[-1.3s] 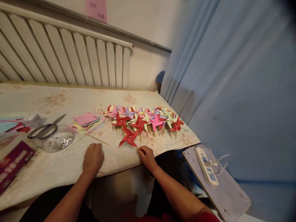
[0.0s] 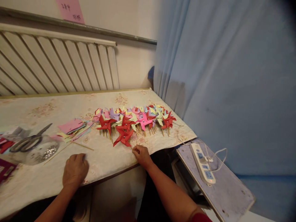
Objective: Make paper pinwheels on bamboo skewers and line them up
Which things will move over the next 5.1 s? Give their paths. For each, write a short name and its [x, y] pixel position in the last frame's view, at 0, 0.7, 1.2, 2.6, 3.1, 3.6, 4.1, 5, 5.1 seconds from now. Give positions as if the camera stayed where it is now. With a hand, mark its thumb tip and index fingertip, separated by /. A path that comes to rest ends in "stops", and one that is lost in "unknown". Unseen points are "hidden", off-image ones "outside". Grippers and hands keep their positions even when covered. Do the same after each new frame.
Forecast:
red paper pinwheel on a skewer: [123, 137] [110, 146] [103, 154] stops
right hand: [133, 152]/[133, 153] [126, 156]/[125, 157] [139, 143]/[138, 147] [145, 133]/[145, 136] stops

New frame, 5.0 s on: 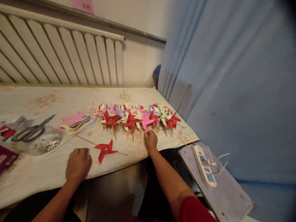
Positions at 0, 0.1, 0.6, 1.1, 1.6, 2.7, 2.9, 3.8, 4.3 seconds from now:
red paper pinwheel on a skewer: [106, 149] [106, 149] [107, 150] [106, 149] [107, 146] [115, 144] stops
right hand: [146, 132]/[146, 135] [147, 132]/[147, 135] [128, 152]/[128, 152] [123, 154]/[123, 154] [127, 151]/[127, 153] [143, 141]/[142, 142] [157, 135]/[154, 136] [155, 131]/[155, 132] [155, 130]/[155, 131]

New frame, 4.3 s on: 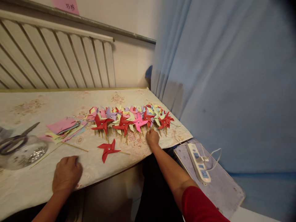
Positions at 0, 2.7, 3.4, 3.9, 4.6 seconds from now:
red paper pinwheel on a skewer: [109, 149] [109, 149] [110, 149] [108, 149] [118, 139]
right hand: [149, 132]/[149, 133] [168, 134]/[166, 134] [127, 153]/[127, 153] [128, 153]/[127, 152] [135, 148]/[132, 149]

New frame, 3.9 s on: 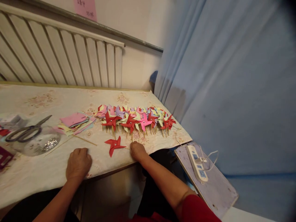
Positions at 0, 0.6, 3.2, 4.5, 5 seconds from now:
red paper pinwheel on a skewer: [115, 145] [125, 135] [160, 124] stops
right hand: [133, 149]/[132, 148] [140, 145]/[138, 146] [161, 138]/[158, 137] stops

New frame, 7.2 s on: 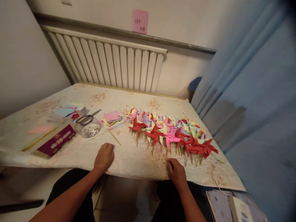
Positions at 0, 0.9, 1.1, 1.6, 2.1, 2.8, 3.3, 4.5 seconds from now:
pink paper square: [111, 116] [111, 116] [111, 116] [111, 116] [111, 116] [110, 117] [108, 116] [106, 136]
left hand: [111, 150]/[114, 148] [110, 152]/[113, 151] [110, 146]/[112, 146] [122, 147]/[119, 141] [118, 145]/[116, 141] [112, 142]/[112, 140] [99, 127]/[107, 129] [105, 133]/[108, 133]
right hand: [170, 163]/[167, 162] [165, 165]/[163, 166] [164, 165]/[163, 165] [151, 159]/[151, 160] [114, 124]/[113, 126] [113, 120]/[114, 122] [113, 118]/[112, 120] [111, 130]/[115, 130]

